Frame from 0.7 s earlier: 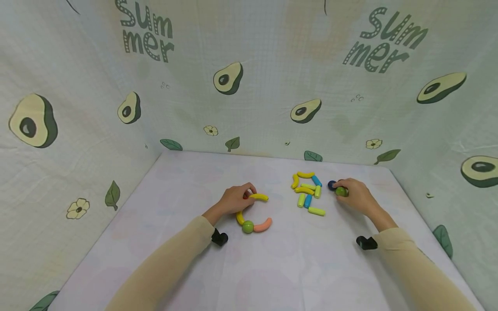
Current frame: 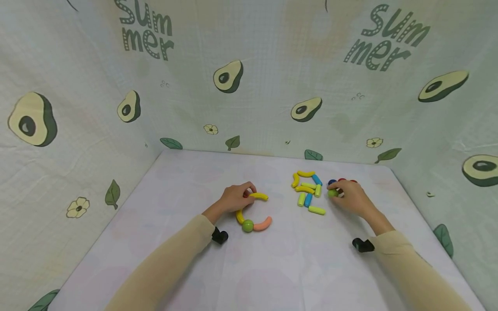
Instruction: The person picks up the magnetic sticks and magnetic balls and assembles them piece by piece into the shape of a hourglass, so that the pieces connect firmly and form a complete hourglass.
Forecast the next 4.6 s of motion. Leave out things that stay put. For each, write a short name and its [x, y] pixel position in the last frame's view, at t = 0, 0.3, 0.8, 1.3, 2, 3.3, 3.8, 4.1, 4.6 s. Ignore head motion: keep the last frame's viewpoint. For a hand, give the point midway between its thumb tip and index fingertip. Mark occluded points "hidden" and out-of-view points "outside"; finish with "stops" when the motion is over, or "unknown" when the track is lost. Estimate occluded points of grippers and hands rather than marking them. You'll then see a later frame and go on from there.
green magnetic ball: [333, 193] [318, 194] [290, 200] [274, 204] [270, 200] stops
right hand: [333, 195] [319, 196] [290, 202] [273, 206] [270, 202] [272, 220] [269, 225] [271, 224] [274, 218]

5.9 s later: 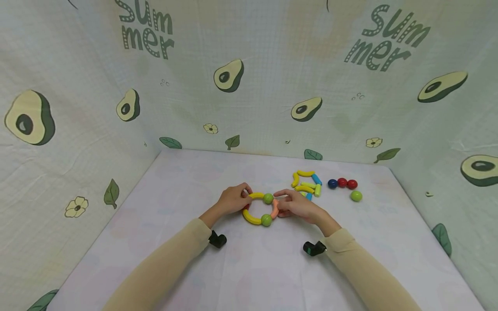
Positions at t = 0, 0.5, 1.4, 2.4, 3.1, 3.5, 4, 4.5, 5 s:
red magnetic ball: hidden hidden [243, 201] [245, 210] stops
left hand: [253, 199] [253, 199] [256, 201] [251, 209] stops
right hand: [277, 202] [276, 202] [275, 202] [274, 203] [274, 203] [278, 203] [308, 200] [316, 210] [313, 211]

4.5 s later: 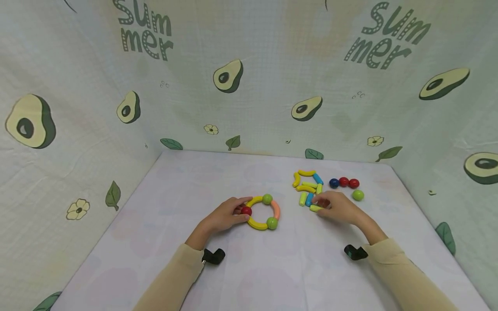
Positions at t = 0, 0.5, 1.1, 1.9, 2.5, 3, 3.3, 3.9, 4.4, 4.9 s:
green magnetic ball: [267, 200] [267, 200] [267, 200] [267, 200] [265, 199] [260, 198] [258, 197] [257, 198] stops
green magnetic ball: [272, 224] [272, 224] [272, 224] [272, 224] [274, 221] [278, 216] [279, 213] [279, 210] hidden hidden
yellow curved magnetic stick: [254, 200] [254, 200] [254, 200] [254, 200] [252, 201] [250, 204] [249, 205] [249, 206] [249, 208] [249, 211]
yellow curved magnetic stick: [257, 225] [257, 225] [257, 225] [257, 225] [260, 225] [266, 225] [269, 223] [272, 222] stops
red magnetic ball: [247, 212] [247, 212] [247, 212] [247, 212] [248, 213] [251, 218] [253, 220] [256, 220] stops
lime straight magnetic stick: [317, 208] [313, 209] [288, 193] [270, 188] [266, 188] [260, 187] [257, 187] stops
right hand: [317, 210] [315, 211] [290, 196] [271, 190] [268, 189] [261, 188] [259, 188] stops

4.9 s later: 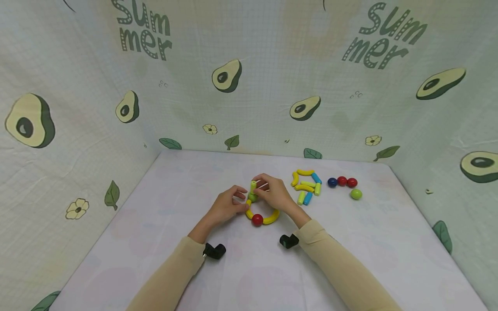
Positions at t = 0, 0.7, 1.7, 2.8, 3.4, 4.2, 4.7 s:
blue straight magnetic stick: [307, 199] [307, 199] [307, 199] [305, 203] [287, 194] [278, 192] [277, 190]
left hand: [248, 201] [254, 187] [255, 187] [254, 188] [254, 188] [253, 189] [251, 191]
right hand: [254, 187] [258, 188] [311, 197] [306, 206] [288, 197] [278, 195] [278, 192]

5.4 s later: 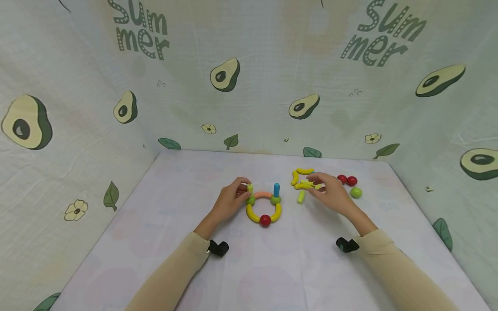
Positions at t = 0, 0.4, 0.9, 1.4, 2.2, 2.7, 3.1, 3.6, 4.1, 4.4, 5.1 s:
lime straight magnetic stick: [317, 188] [317, 188] [317, 188] [317, 188] [318, 193] [319, 195] [314, 196] [288, 201] [268, 208] [266, 210] [266, 212]
right hand: [312, 185] [350, 188] [347, 189] [323, 190] [319, 197] [320, 198] [316, 200] [290, 205] [268, 212] [266, 214] [266, 215]

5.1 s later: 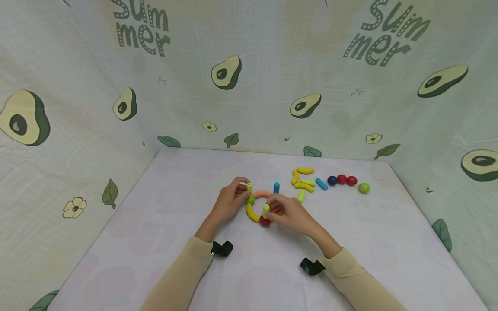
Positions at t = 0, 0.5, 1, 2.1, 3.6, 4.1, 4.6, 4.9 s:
green magnetic ball: [364, 187] [364, 187] [364, 187] [365, 188] [286, 178] [277, 180] [276, 181] [273, 181]
right hand: [267, 215] [269, 214] [320, 197] [367, 191] [286, 179] [277, 182] stops

